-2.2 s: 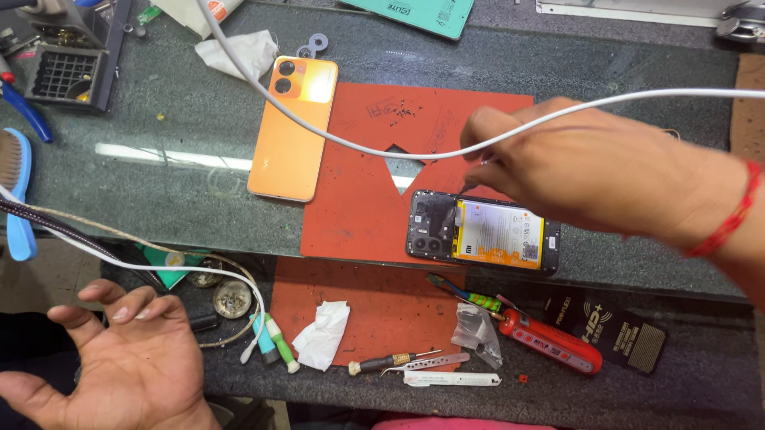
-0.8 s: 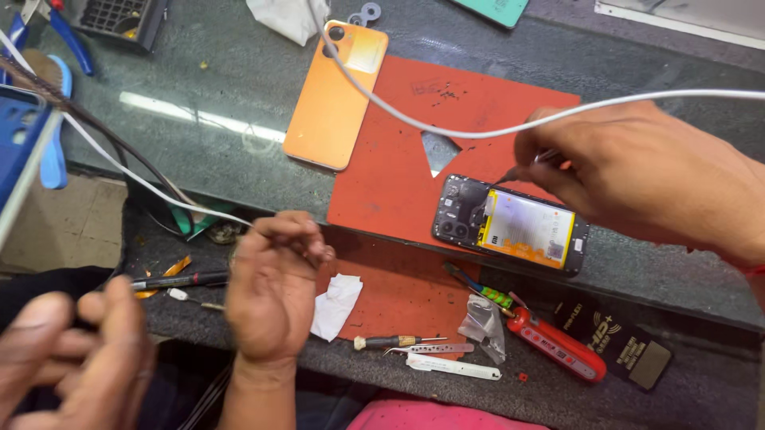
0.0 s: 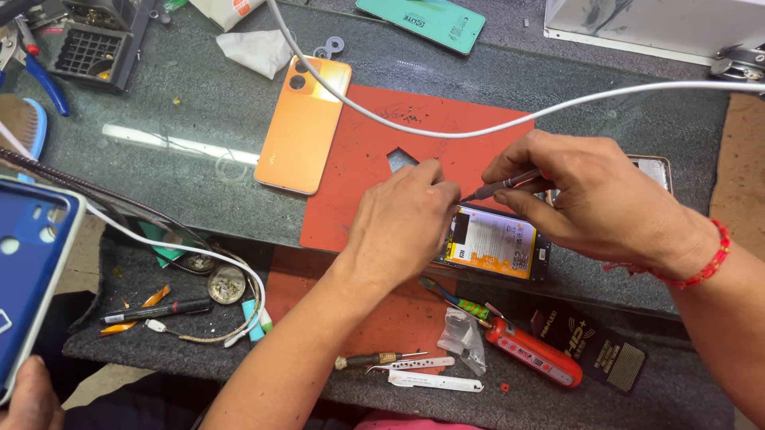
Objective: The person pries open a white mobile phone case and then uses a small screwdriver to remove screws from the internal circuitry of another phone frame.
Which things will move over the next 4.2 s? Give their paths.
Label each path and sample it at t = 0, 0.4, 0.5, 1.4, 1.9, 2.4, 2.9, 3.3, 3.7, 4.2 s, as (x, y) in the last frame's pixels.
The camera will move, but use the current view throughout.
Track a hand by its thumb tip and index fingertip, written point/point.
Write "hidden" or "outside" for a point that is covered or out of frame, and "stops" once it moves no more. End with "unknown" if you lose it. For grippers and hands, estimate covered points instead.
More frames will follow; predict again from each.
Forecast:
small silver screwdriver: (508, 183) (559, 195) (559, 231) (271, 279) (457, 211) (655, 108) (625, 103) (625, 98) hidden hidden
blue phone case: (30, 275) (30, 275) (30, 275) (232, 226) (450, 157) (638, 55) (595, 78) (585, 78) (592, 39) (606, 33)
mint-white phone back cover: (53, 281) (53, 281) (53, 281) (302, 205) (493, 146) (689, 31) (596, 36) (580, 67) (563, 102) (563, 102)
SIM tray with red label: (5, 321) (5, 321) (5, 321) (225, 278) (444, 189) (638, 85) (625, 99) (629, 88) (629, 75) hidden
left hand: (449, 208)/(446, 201) (424, 254)/(420, 250) (415, 312)/(407, 306) (233, 302)/(218, 292) (365, 333)/(348, 325) (374, 293)/(363, 289) (407, 279)/(395, 278) (426, 272)/(419, 272) (470, 252)/(466, 247) (536, 156)/(530, 151)
right hand: (498, 201)/(501, 174) (571, 202)/(573, 205) (570, 207)/(567, 219) (259, 243)/(256, 261) (463, 177)/(456, 185) (659, 63)/(658, 77) (594, 86)/(633, 83) (599, 69)/(612, 62) (630, 54)/(643, 45) (648, 39)/(666, 52)

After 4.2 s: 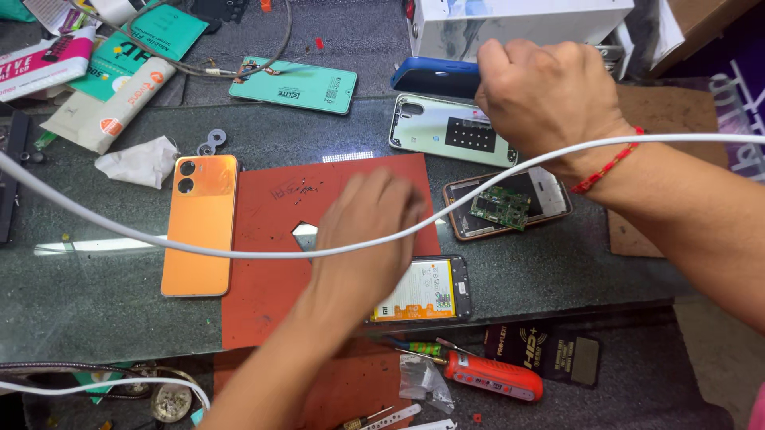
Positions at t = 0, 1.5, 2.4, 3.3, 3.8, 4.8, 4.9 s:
small silver screwdriver: hidden (373, 281) (337, 285) (339, 283) (340, 278) (478, 239) (506, 236)
blue phone case: (442, 78) (587, 131) stops
opened black phone with exposed battery: (409, 289) (389, 284) (388, 286) (392, 287) (381, 296) (402, 296) (402, 296)
left hand: (415, 207)/(408, 203) (363, 343)/(352, 309) (377, 353)/(355, 308) (372, 353)/(357, 309) (351, 330)/(330, 303) (376, 241)/(369, 234) (405, 184)/(409, 171)
right hand: (489, 70)/(509, 79) (388, 289)/(384, 274) (351, 290)/(324, 280) (344, 286)/(337, 261) (346, 286)/(336, 271) (487, 249)/(490, 232) (514, 244)/(521, 229)

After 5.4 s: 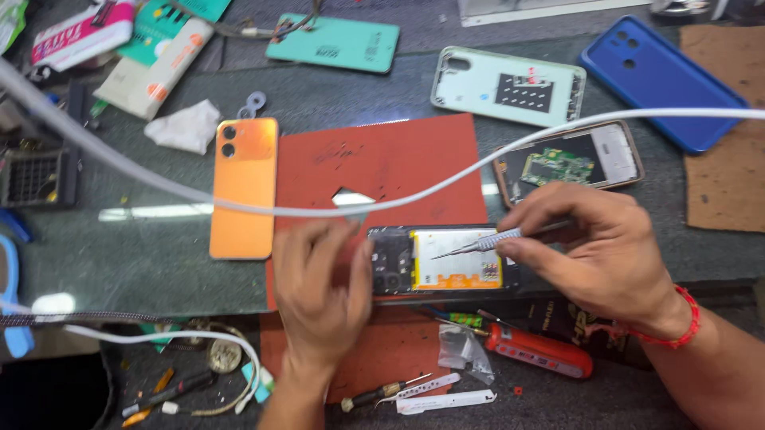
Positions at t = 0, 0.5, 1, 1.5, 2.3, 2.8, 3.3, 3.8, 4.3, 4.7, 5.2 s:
small silver screwdriver: (500, 240) (427, 272) (425, 277) (417, 282) (403, 286) hidden hidden hidden hidden hidden (413, 279)
opened black phone with exposed battery: (440, 259) (427, 255) (429, 251) (428, 250) (427, 253) (406, 255) (403, 259) (402, 257) (410, 255) (397, 244) (417, 251)
left hand: (364, 242)/(353, 222) (381, 308)/(388, 287) (381, 308)/(390, 285) (380, 307)/(387, 285) (375, 307)/(384, 286) (382, 306)/(365, 280) (378, 307)/(366, 282) (378, 306)/(365, 281) (380, 301)/(369, 278) (395, 293)/(383, 277) (397, 293)/(393, 277)
right hand: (513, 240)/(526, 228) (441, 281)/(446, 267) (437, 286)/(445, 274) (429, 297)/(435, 283) (415, 302)/(433, 285) (445, 300)/(425, 282) (434, 304)/(431, 274) (437, 303)/(414, 268) (440, 291)/(418, 263) (423, 297)/(401, 252) (436, 292)/(423, 264)

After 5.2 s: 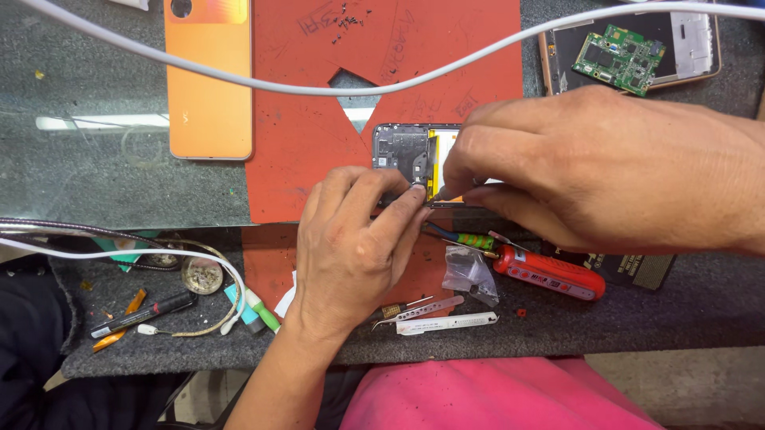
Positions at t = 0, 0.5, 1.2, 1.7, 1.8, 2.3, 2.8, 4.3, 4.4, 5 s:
small silver screwdriver: (447, 193) (666, 123) (456, 189) (436, 197) (433, 197) (416, 193) hidden hidden hidden (562, 142)
opened black phone with exposed battery: (440, 161) (455, 166) (455, 166) (455, 166) (455, 166) (455, 166) (455, 166) (398, 164) (399, 165) (464, 166)
left hand: (421, 211)/(418, 192) (510, 16)/outside (374, 227)/(359, 202) (381, 237)/(372, 206) (381, 235)/(371, 204) (378, 231)/(370, 201) (383, 233)/(375, 203) (389, 228)/(372, 198) (396, 226)/(379, 191) (387, 220)/(391, 197)
right hand: (477, 210)/(461, 175) (669, 135)/(712, 122) (472, 199)/(490, 185) (451, 204)/(463, 192) (447, 208)/(461, 194) (445, 220)/(447, 189) (467, 225)/(420, 191) (454, 216)/(440, 177) (447, 223)/(441, 179) (585, 156)/(597, 138)

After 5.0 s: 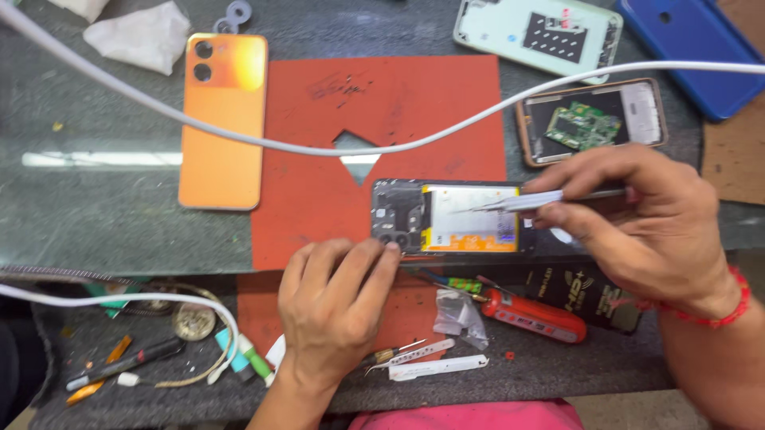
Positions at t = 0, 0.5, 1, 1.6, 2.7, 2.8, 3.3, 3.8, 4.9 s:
small silver screwdriver: (535, 201) (611, 188) (607, 193) (617, 183) (528, 222) (489, 233) (415, 236) (400, 246) hidden
opened black phone with exposed battery: (452, 217) (453, 213) (453, 213) (453, 213) (453, 213) (453, 213) (453, 213) (453, 213) (405, 207)
left hand: (383, 265)/(388, 244) (389, 267)/(386, 246) (392, 264)/(389, 248) (499, 91)/(484, 75) (395, 274)/(370, 232) (397, 277)/(368, 237) (384, 276)/(362, 236) stops
right hand: (555, 213)/(564, 199) (631, 194)/(651, 189) (623, 197)/(643, 194) (629, 186)/(652, 185) (548, 221)/(578, 213) (508, 233)/(528, 221) (429, 240)/(438, 232) (414, 253)/(422, 246) (424, 255)/(417, 223)

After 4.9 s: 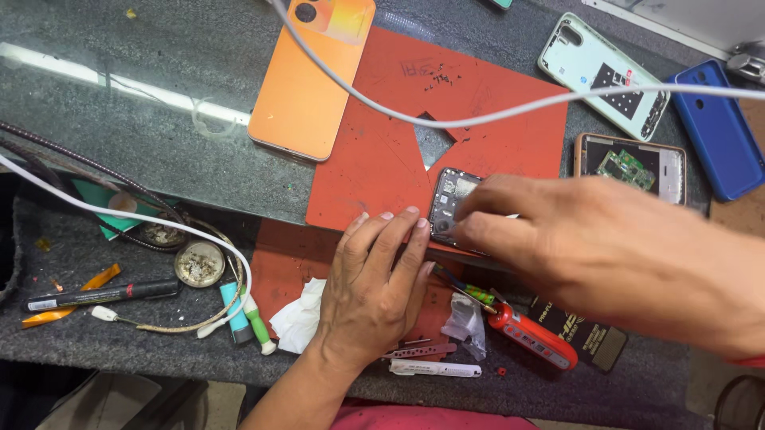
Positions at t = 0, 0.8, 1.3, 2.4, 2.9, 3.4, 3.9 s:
small silver screwdriver: hidden hidden (535, 235) (566, 280) (567, 241) (529, 236) (512, 237)
opened black phone with exposed battery: (457, 203) (452, 196) (512, 219) (512, 219) (513, 229) (502, 223) (496, 221)
left hand: (427, 264)/(423, 221) (431, 265)/(433, 224) (443, 260)/(444, 226) (449, 247)/(441, 251) (443, 262)/(438, 226) (445, 250)/(441, 226) (445, 246)/(442, 228)
right hand: (499, 255)/(500, 221) (498, 262)/(496, 219) (548, 250)/(566, 230) (572, 291)/(595, 276) (581, 249)/(587, 240) (540, 245)/(558, 228) (524, 246)/(537, 231)

